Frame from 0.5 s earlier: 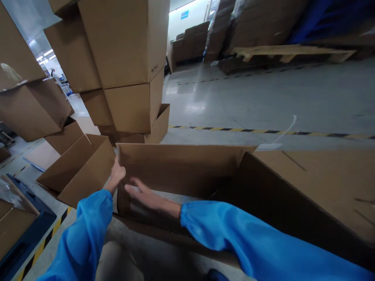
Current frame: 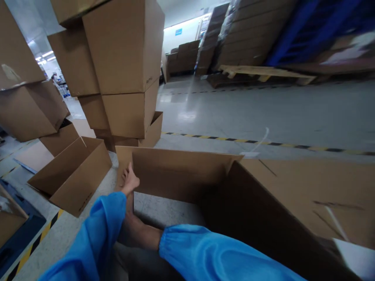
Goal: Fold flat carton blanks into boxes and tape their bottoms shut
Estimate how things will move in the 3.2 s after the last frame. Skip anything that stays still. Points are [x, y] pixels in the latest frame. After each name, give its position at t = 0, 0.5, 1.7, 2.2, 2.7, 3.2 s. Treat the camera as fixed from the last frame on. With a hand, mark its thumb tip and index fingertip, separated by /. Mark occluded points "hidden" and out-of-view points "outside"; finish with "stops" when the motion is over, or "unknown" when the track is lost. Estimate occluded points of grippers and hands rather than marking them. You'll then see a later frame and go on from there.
brown cardboard box: [202, 199] [186, 199] [190, 207] [187, 200] [179, 206] [176, 197]
left hand: [137, 177]/[127, 163] [141, 198]/[140, 187] unknown

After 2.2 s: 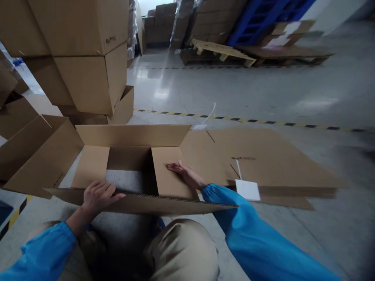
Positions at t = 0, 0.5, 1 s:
left hand: [125, 192]/[110, 193] [124, 170]/[121, 168] [125, 166]/[118, 155]
right hand: [179, 159]/[173, 166] [195, 159]/[187, 164] [138, 116]/[142, 118]

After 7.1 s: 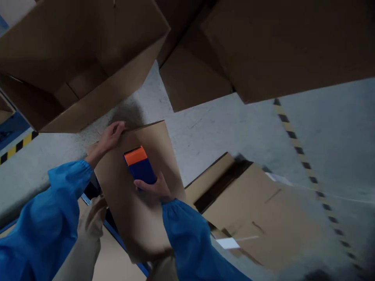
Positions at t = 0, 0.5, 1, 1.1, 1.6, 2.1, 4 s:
brown cardboard box: [141, 191] [138, 171] [138, 171] [138, 171] [138, 171] [138, 171] [166, 163]
orange and blue tape dispenser: [140, 166] [139, 164] [139, 163] [140, 162] [148, 181] [142, 175] hidden
left hand: [125, 121]/[125, 123] [135, 141]/[129, 155] [139, 143]/[134, 149] [140, 139]/[134, 145] [117, 95]/[113, 99] [119, 101]/[117, 105] [147, 133]/[135, 125]
right hand: [133, 179]/[139, 183] [128, 176]/[134, 180] [129, 174]/[135, 181] [130, 173]/[135, 180] [139, 192]/[143, 201] [133, 181]/[138, 192] unknown

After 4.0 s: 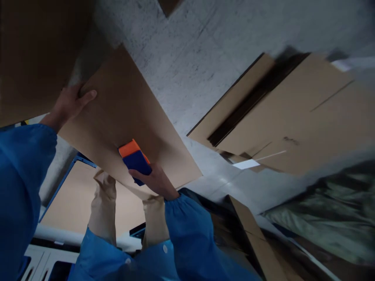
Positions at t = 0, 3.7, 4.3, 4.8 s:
brown cardboard box: [126, 125] [131, 124] [129, 133] [129, 133]
orange and blue tape dispenser: hidden [183, 184] [168, 252] [130, 242]
left hand: [98, 93]/[92, 84] [183, 182]/[190, 172] [192, 240]/[182, 232] [109, 217]/[122, 223]

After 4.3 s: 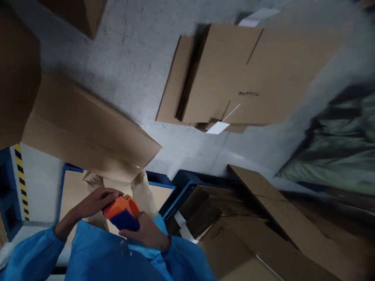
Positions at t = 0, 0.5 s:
orange and blue tape dispenser: [122, 214] [89, 212]
left hand: [120, 192]/[126, 194] [56, 190]/[77, 198]
right hand: [119, 233]/[125, 228] [82, 229]/[95, 224]

